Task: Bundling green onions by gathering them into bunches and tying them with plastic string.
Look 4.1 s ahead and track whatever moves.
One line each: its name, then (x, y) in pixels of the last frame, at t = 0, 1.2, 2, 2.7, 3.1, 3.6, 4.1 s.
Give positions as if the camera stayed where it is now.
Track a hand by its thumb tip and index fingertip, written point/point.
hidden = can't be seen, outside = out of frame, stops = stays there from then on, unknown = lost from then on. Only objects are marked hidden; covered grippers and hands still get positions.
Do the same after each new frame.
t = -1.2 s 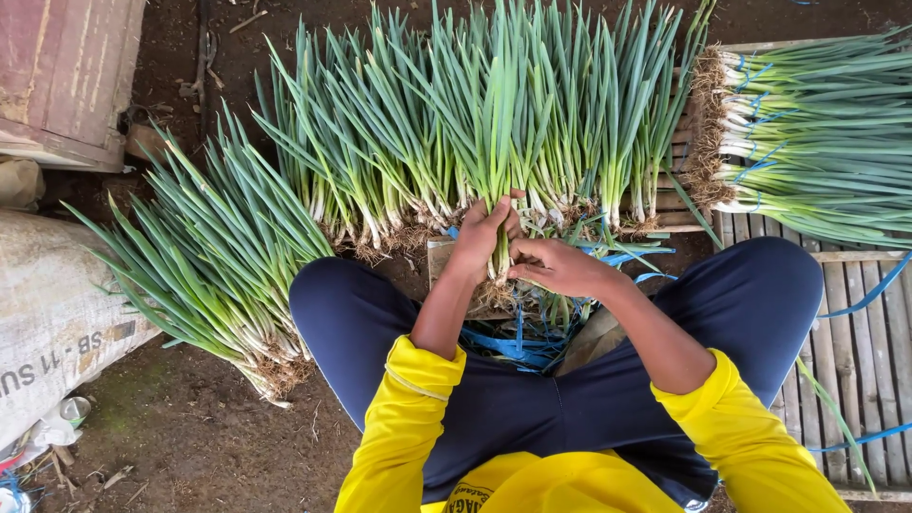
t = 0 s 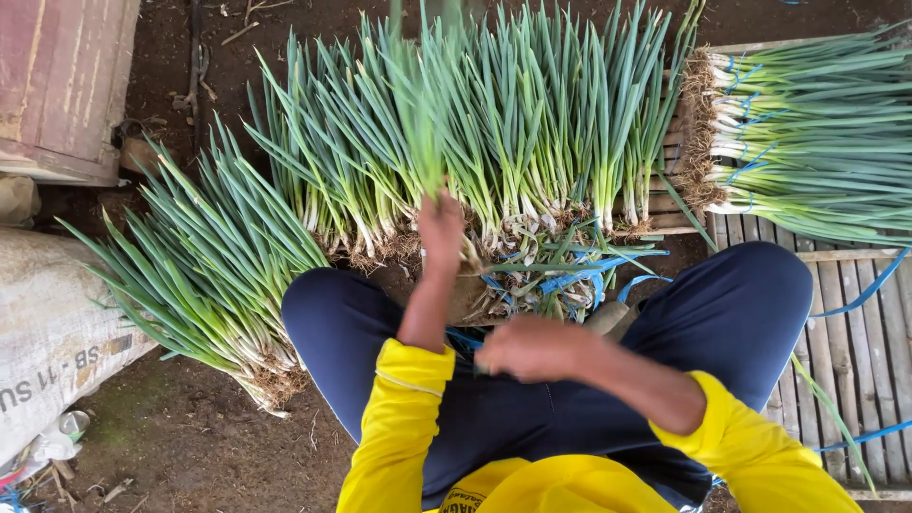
small bunch of green onions: (426, 121) (467, 139) (468, 154) (468, 157) (465, 159) (462, 164) (452, 160)
left hand: (432, 189)/(440, 174) (510, 217)/(514, 177) (512, 205)/(523, 193) (510, 207)/(520, 194) (504, 205)/(515, 189) (515, 214)/(520, 213) (507, 214)/(514, 210)
right hand: (490, 366)/(489, 371) (525, 236)/(519, 223) (530, 235)/(525, 227) (520, 237)/(525, 235) (527, 238)/(527, 234) (532, 238)/(528, 234) (525, 246)/(528, 237)

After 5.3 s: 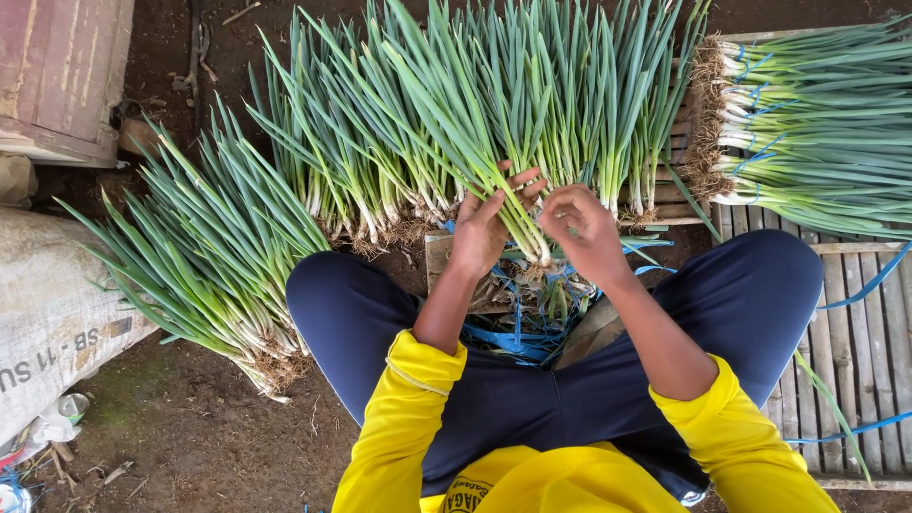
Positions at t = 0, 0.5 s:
left hand: (501, 188)/(510, 162) (511, 209)/(510, 163)

